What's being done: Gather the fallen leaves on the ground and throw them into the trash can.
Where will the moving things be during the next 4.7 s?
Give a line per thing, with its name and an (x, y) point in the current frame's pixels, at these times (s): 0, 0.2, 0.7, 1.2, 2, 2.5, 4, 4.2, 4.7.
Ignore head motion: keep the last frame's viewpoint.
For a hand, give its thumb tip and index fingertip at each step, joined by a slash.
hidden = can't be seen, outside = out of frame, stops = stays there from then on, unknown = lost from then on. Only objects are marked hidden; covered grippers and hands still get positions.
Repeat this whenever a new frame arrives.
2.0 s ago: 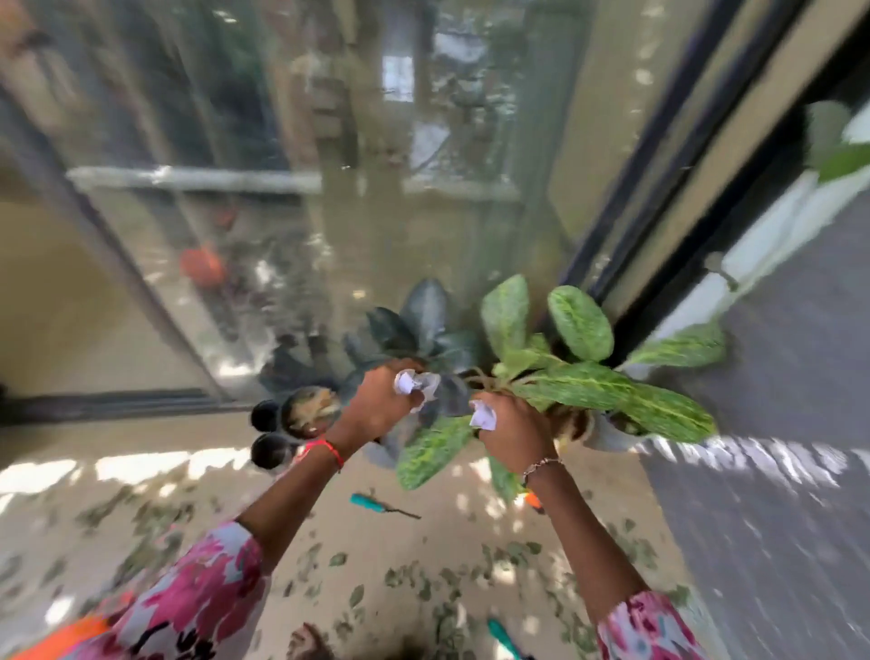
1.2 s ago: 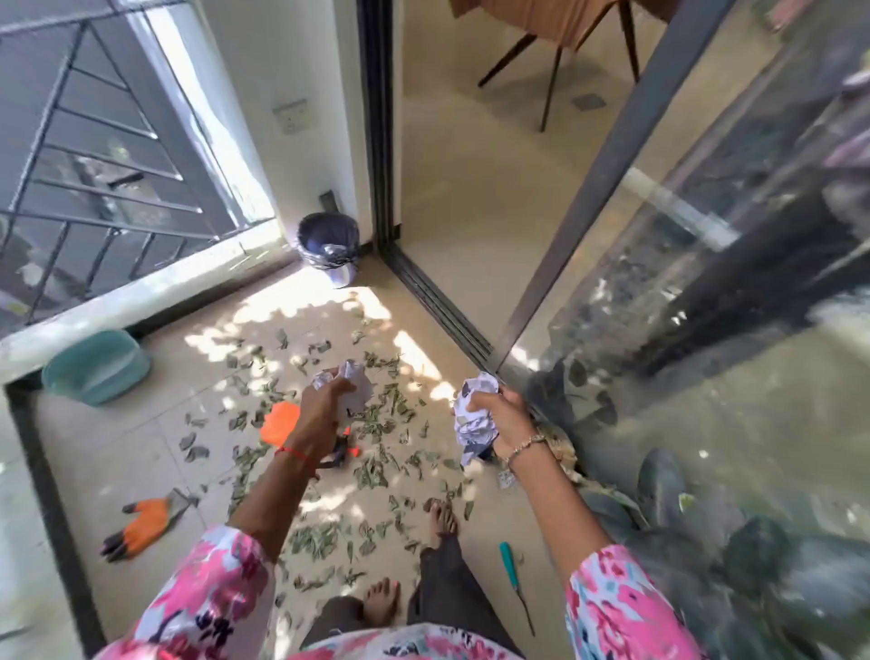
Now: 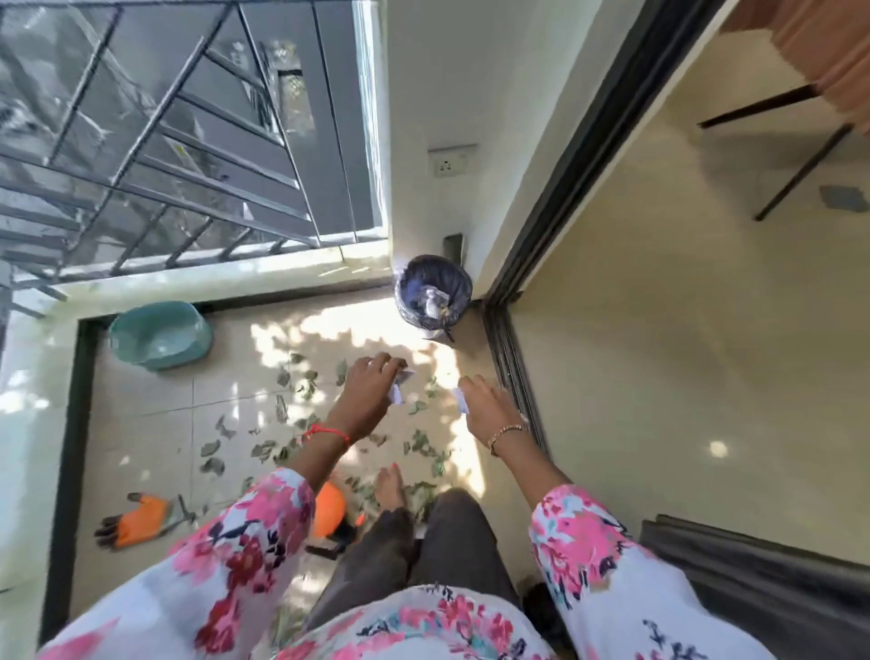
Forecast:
crumpled white paper: (398, 386) (398, 340) (428, 267) (427, 284) hidden hidden hidden hidden hidden
crumpled white paper: (461, 400) (449, 338) (443, 268) (433, 290) hidden hidden hidden hidden hidden
left hand: (384, 405)/(399, 377) (382, 359)/(400, 326) (418, 267)/(424, 250) (431, 301)/(420, 276) (318, 316)/(283, 291) (303, 522)/(257, 535) (409, 495)/(376, 517) (422, 470)/(396, 489) (443, 448)/(423, 469)
right hand: (477, 401)/(464, 378) (462, 343)/(452, 316) (453, 272)/(443, 253) (432, 290)/(436, 266) (344, 274)/(327, 274) (305, 442)/(289, 450) (360, 400)/(338, 412) (377, 399)/(354, 406) (408, 401)/(377, 406)

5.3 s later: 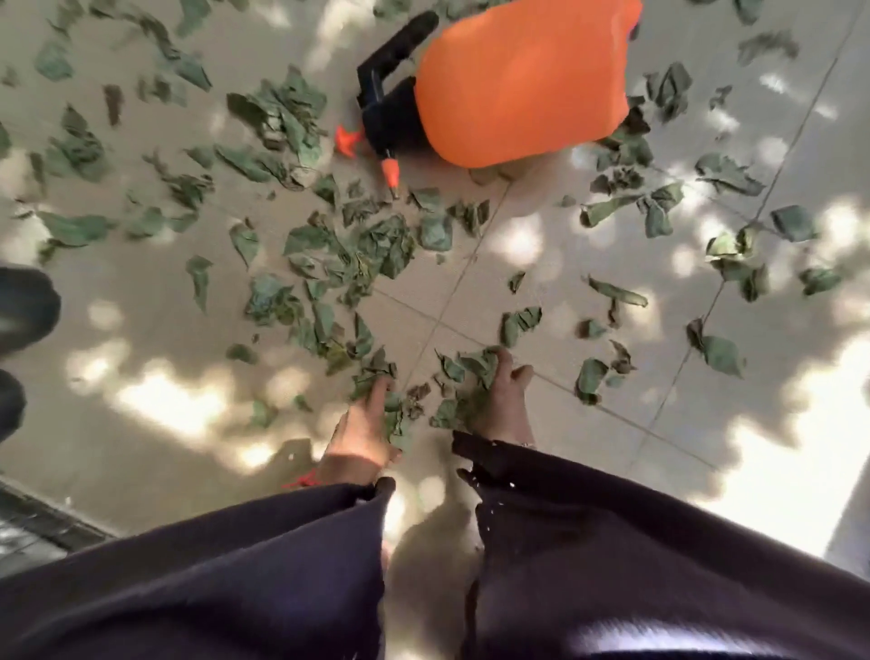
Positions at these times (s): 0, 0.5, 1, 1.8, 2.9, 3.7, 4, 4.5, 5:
large handful of green leaves: (381, 333) (381, 283) (359, 278) (361, 284) (350, 316) (360, 320) (358, 317) (350, 318) (314, 295)
left hand: (424, 444)/(393, 379) (359, 321)/(346, 270) (333, 337)/(259, 295) (368, 275)/(345, 203) (370, 301)/(338, 232) (396, 337)/(357, 257) (380, 289)/(355, 260) (345, 274)/(344, 268) (299, 274)/(272, 267)
right hand: (473, 405)/(492, 343) (423, 444)/(391, 405) (433, 243)/(451, 189) (402, 279)/(394, 225) (360, 292)/(360, 240) (372, 351)/(362, 260) (354, 331)/(358, 276) (363, 329)/(349, 274) (374, 294)/(369, 245)

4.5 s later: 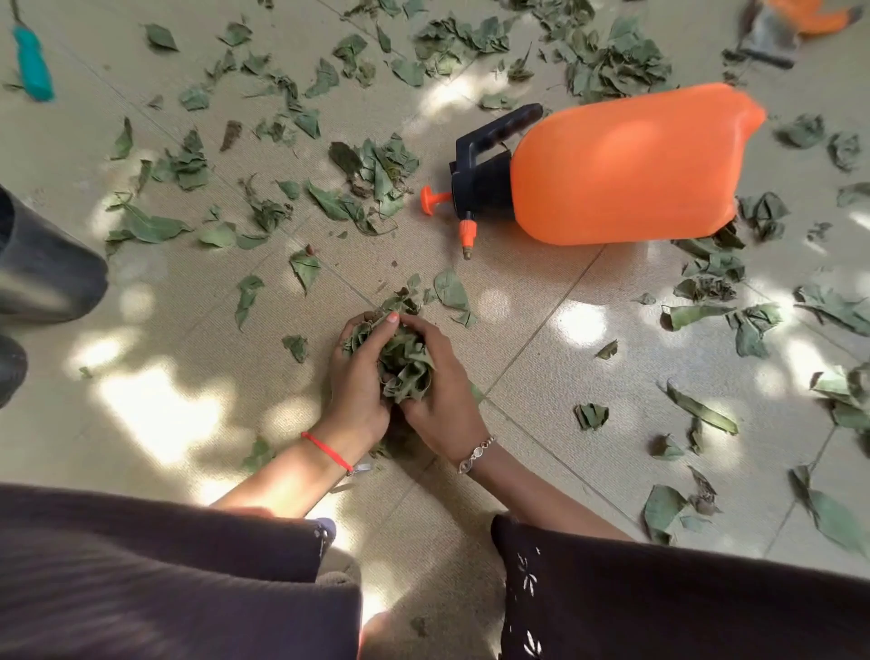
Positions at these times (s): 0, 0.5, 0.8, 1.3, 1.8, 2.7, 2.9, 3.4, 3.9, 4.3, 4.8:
large handful of green leaves: (398, 358) (363, 327) (367, 348) (380, 357) (398, 360) (363, 360) (355, 360) (270, 327) (222, 327) (212, 327) (220, 326)
small handful of green leaves: hidden hidden hidden hidden hidden hidden hidden (371, 384) (392, 391) (365, 374) (344, 368)
left hand: (398, 318)/(396, 315) (349, 309)/(323, 299) (338, 326)/(320, 310) (368, 299)/(378, 284) (406, 435)/(402, 309) (378, 325)/(406, 314) (379, 329)/(394, 316) (294, 302)/(296, 294) (248, 302)/(244, 302) (238, 301)/(234, 299) (241, 304)/(236, 293)
right hand: (400, 384)/(402, 319) (422, 348)/(428, 296) (406, 391)/(402, 307) (382, 431)/(401, 322) (379, 389)/(409, 302) (383, 394)/(389, 307) (362, 397)/(380, 297) (361, 383)/(361, 320) (266, 508)/(239, 489) (337, 448)/(346, 365) (322, 404)/(337, 310)

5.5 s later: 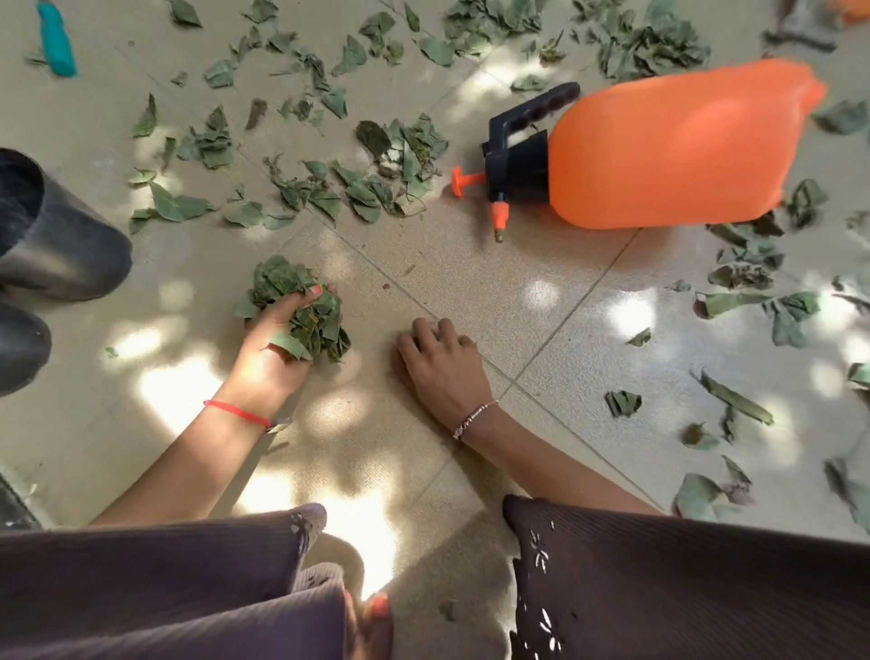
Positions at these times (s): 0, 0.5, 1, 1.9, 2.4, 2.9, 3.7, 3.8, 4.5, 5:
large handful of green leaves: (296, 310) (495, 331) (519, 343) (539, 362) (536, 373) (510, 361) (507, 348) (506, 347) (491, 343) (502, 345)
small handful of green leaves: (424, 347) (598, 406) (626, 415) (627, 424) (627, 424) (627, 424) (599, 377) (594, 382) (562, 383) (616, 433)
left hand: (315, 295)/(326, 279) (523, 323)/(542, 320) (546, 328)/(568, 333) (572, 357)/(588, 359) (569, 365)/(592, 385) (545, 357)/(556, 353) (539, 340)/(560, 340) (539, 339)/(559, 340) (522, 334)/(540, 330) (530, 336)/(548, 339)
right hand: (406, 353)/(418, 348) (591, 392)/(613, 386) (663, 401)/(709, 373) (656, 499)/(735, 425) (549, 620)/(543, 609) (648, 639)/(630, 606) (543, 408)/(574, 350) (546, 407)/(579, 372) (542, 384)/(556, 374) (585, 463)/(646, 389)

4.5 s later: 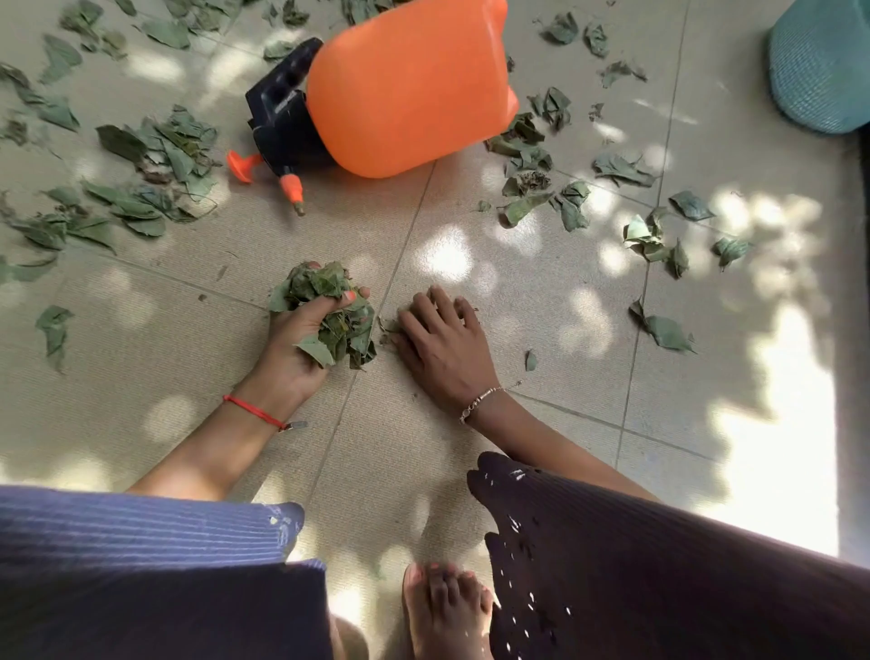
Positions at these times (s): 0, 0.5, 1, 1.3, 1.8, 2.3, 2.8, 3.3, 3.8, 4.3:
large handful of green leaves: (325, 313) (335, 311) (321, 317) (318, 318) (323, 320) (336, 321) (346, 320) (325, 316) (307, 313) (272, 312)
small handful of green leaves: (415, 327) (467, 351) (408, 329) (400, 310) (488, 299) (489, 348) (539, 311) (454, 332) (418, 293) (395, 314)
left hand: (355, 295)/(363, 284) (362, 293)/(371, 289) (349, 301)/(359, 293) (344, 300)/(348, 290) (350, 305)/(354, 291) (363, 307)/(378, 298) (376, 305)/(386, 301) (352, 300)/(352, 286) (333, 295)/(334, 278) (296, 291)/(293, 276)
right hand: (398, 335)/(408, 321) (450, 387)/(481, 304) (371, 362)/(379, 308) (371, 326)/(386, 305) (479, 281)/(481, 299) (456, 346)/(466, 346) (526, 302)/(531, 314) (451, 318)/(462, 325) (414, 282)/(425, 293) (393, 291)/(409, 308)

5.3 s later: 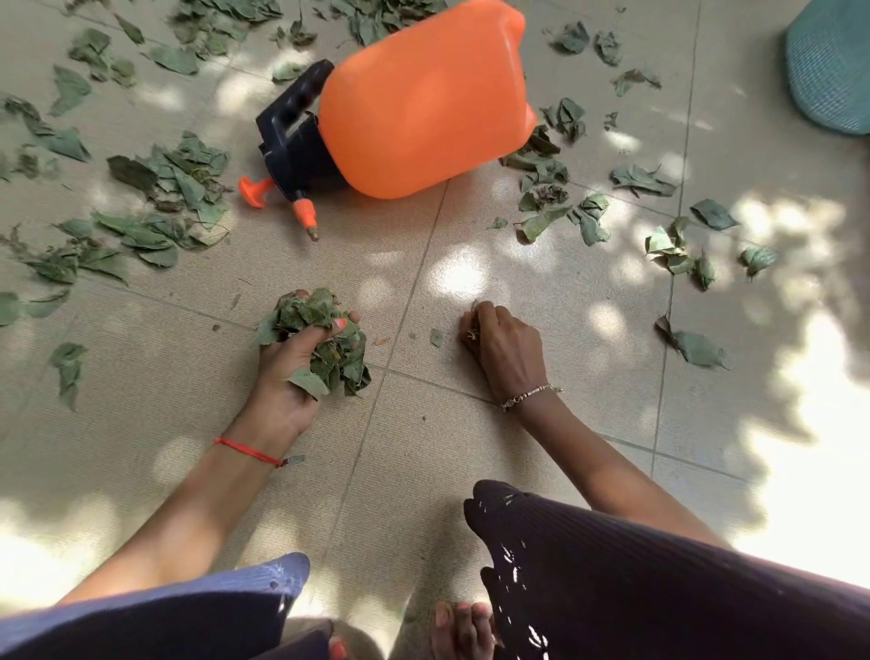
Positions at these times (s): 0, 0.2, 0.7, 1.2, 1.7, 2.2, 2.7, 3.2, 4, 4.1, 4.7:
large handful of green leaves: (318, 340) (322, 340) (316, 341) (323, 335) (432, 161) hidden hidden hidden hidden hidden hidden
small handful of green leaves: (473, 331) (470, 331) (451, 340) (471, 309) (653, 164) hidden hidden hidden hidden hidden hidden
loose cluster of green leaves: (676, 249) (676, 249) (676, 249) (676, 249) (676, 249) (676, 249) (676, 249) (676, 249) (676, 249) (676, 249) (638, 211)
left hand: (343, 320)/(339, 302) (348, 320)/(348, 302) (342, 320)/(338, 302) (351, 314)/(347, 295) (467, 166)/(480, 141) unknown
right hand: (471, 325)/(481, 326) (466, 332)/(479, 336) (429, 334)/(437, 325) (442, 318)/(458, 335) (604, 107)/(623, 99) unknown

